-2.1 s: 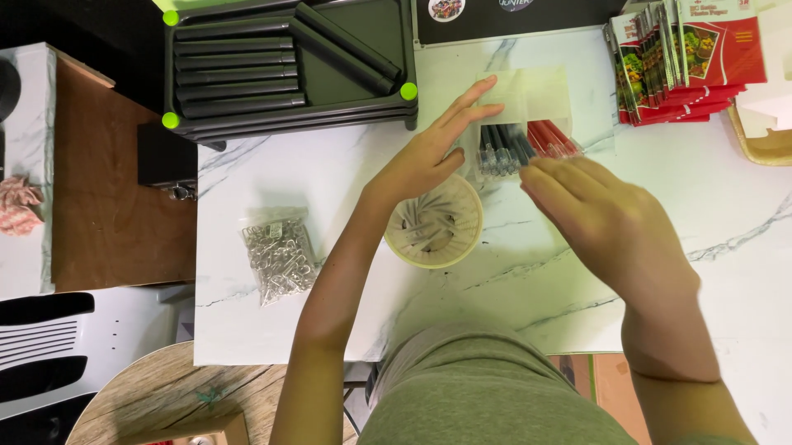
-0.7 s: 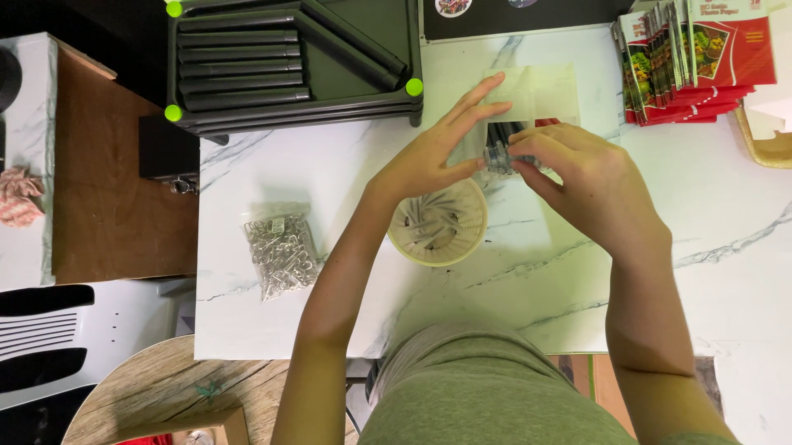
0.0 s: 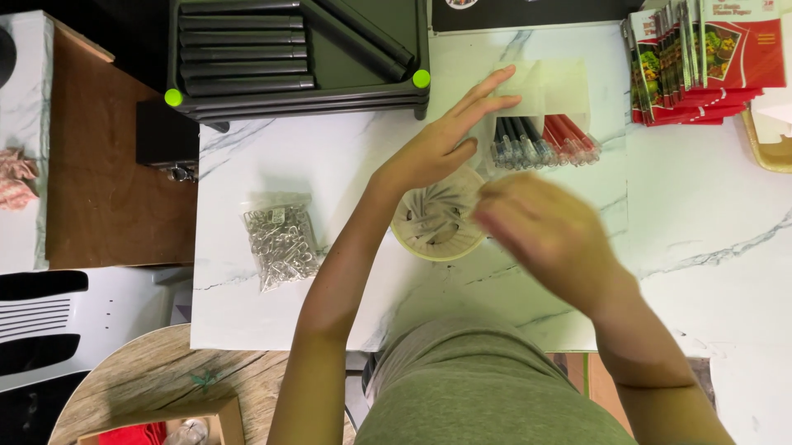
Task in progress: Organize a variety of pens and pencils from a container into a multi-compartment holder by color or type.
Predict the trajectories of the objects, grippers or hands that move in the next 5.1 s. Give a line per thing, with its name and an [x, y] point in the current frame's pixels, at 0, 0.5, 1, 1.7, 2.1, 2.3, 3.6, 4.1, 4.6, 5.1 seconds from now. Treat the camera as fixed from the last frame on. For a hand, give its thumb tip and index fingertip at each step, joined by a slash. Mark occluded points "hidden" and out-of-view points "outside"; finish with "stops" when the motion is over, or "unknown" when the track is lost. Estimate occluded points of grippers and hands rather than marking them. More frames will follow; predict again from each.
bunch of clear-barreled pens: hidden hidden hidden [460, 228] [610, 217] [586, 197] hidden hidden hidden hidden
bunch of clear-barreled pens: hidden hidden hidden hidden hidden hidden hidden [436, 209] [478, 220] [605, 208]
left hand: [464, 147]/[522, 102] [488, 127]/[526, 105] [489, 125]/[527, 102] [493, 130]/[529, 103] [492, 128]/[525, 101] [494, 126]/[526, 97] [495, 131]/[522, 98] stops
right hand: [477, 213]/[490, 203] [416, 223]/[422, 189] [407, 228]/[412, 208] [475, 243]/[467, 219] [622, 241]/[634, 227] [595, 221]/[600, 211] [448, 224]/[434, 211] [468, 224]/[466, 217] [535, 248]/[502, 205] [662, 243]/[649, 209]

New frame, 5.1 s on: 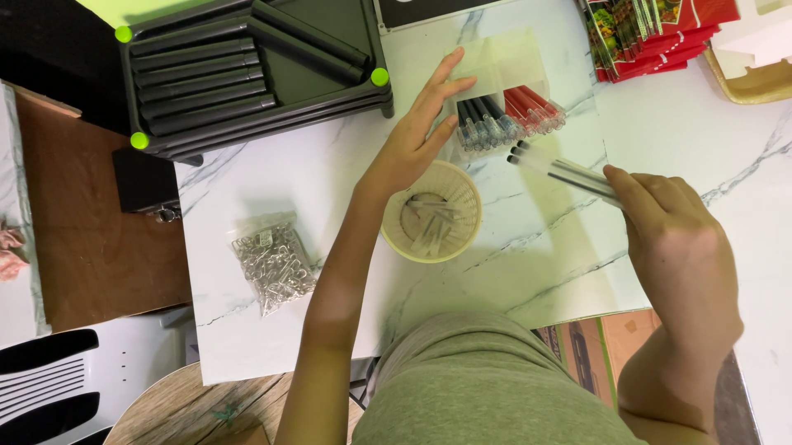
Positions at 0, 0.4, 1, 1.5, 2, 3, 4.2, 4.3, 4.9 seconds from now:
bunch of clear-barreled pens: [569, 174] [558, 148] [537, 148] [533, 142] hidden hidden hidden hidden hidden
bunch of clear-barreled pens: hidden hidden hidden hidden hidden hidden hidden [418, 214] [439, 209]
right hand: [630, 199]/[611, 167] [583, 162]/[580, 136] [528, 160]/[541, 140] [533, 145]/[543, 136] [519, 153]/[525, 137] [526, 146]/[538, 134] [449, 227]/[444, 224] [453, 227]/[440, 221] [484, 227]/[450, 203]

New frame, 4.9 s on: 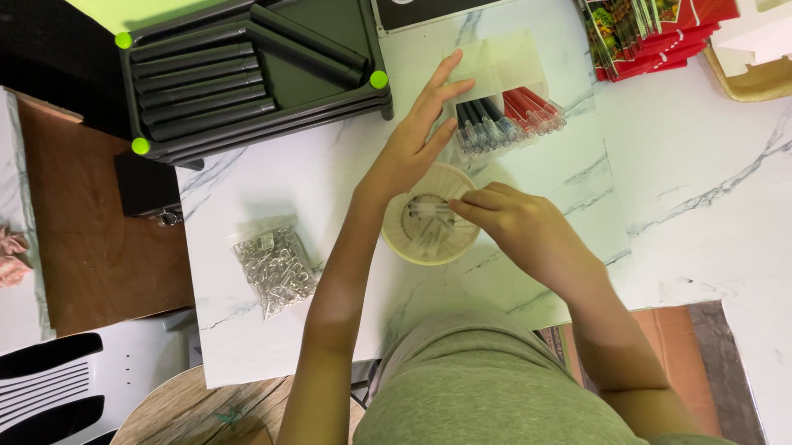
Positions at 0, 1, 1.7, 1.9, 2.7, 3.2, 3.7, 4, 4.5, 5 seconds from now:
bunch of clear-barreled pens: [441, 208] [565, 141] [545, 138] [546, 136] hidden hidden hidden hidden hidden hidden
clear-barreled pen: hidden hidden hidden hidden hidden [417, 238] [423, 236] [453, 236] [560, 184] [525, 167]
right hand: [486, 225]/[451, 201] [602, 166]/[583, 145] [541, 150]/[555, 144] [533, 140]/[559, 135] [463, 235]/[446, 225] [431, 240]/[417, 236] [434, 240]/[436, 234] [467, 257]/[456, 238] [563, 195]/[572, 184] [532, 180]/[533, 167]

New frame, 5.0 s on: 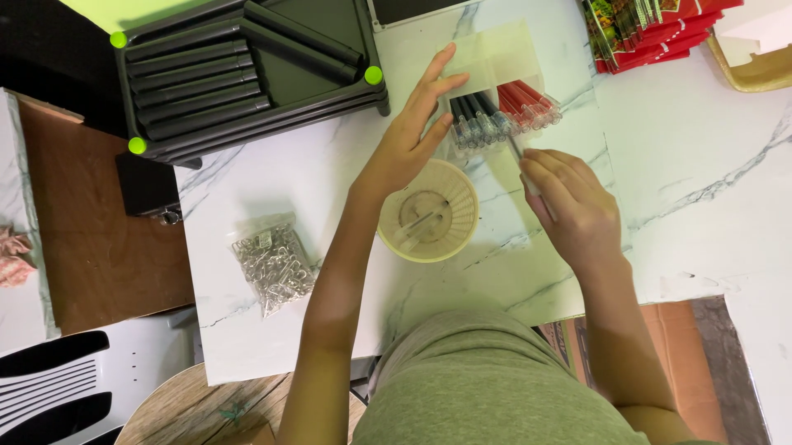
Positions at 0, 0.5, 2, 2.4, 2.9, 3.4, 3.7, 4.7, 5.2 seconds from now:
clear-barreled pen: [520, 161] [536, 168] [514, 143] hidden hidden hidden hidden hidden hidden
pair of clear-barreled pens: [418, 225] [418, 225] [418, 225] [418, 225] [398, 237] [473, 211] [544, 182] [500, 167] [494, 152]
right hand: [527, 174]/[527, 161] [519, 163]/[537, 145] [516, 144]/[520, 145] [504, 172]/[498, 161] [416, 252]/[404, 241] [491, 240]/[491, 218] [557, 194]/[570, 187] [499, 180]/[507, 177] [495, 159]/[505, 156]

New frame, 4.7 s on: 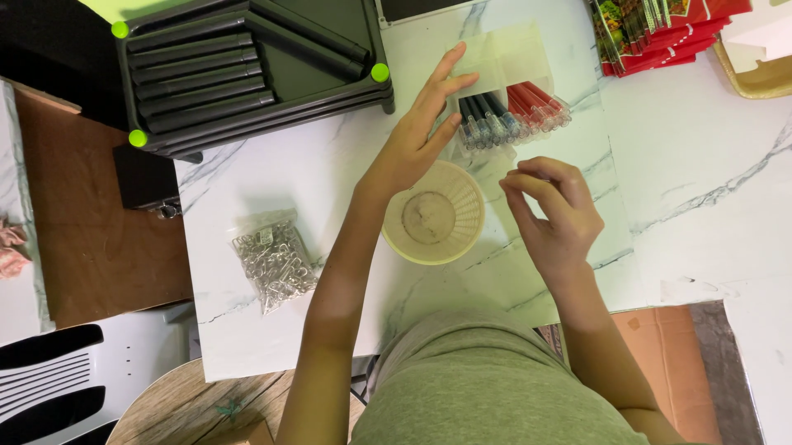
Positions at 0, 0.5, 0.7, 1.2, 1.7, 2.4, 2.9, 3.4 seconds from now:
clear multi-compartment pen holder: [505, 87] [505, 87] [505, 87] [505, 87] [514, 97] outside outside outside
pair of clear-barreled pens: [507, 166] [500, 151] hidden hidden hidden hidden hidden hidden
left hand: [459, 117]/[478, 77] [457, 119]/[476, 78] [459, 118]/[478, 78] [459, 119]/[478, 79] [464, 137]/[456, 69] [396, 49]/[392, 6] [399, 57]/[392, 31] [436, 254]/[391, 181]
right hand: [505, 179]/[513, 176] [500, 159]/[511, 155] [502, 157]/[515, 142] [530, 167]/[527, 155] [528, 145]/[536, 114] [472, 57]/[481, 7] [463, 59]/[482, 7] [474, 246]/[468, 184]

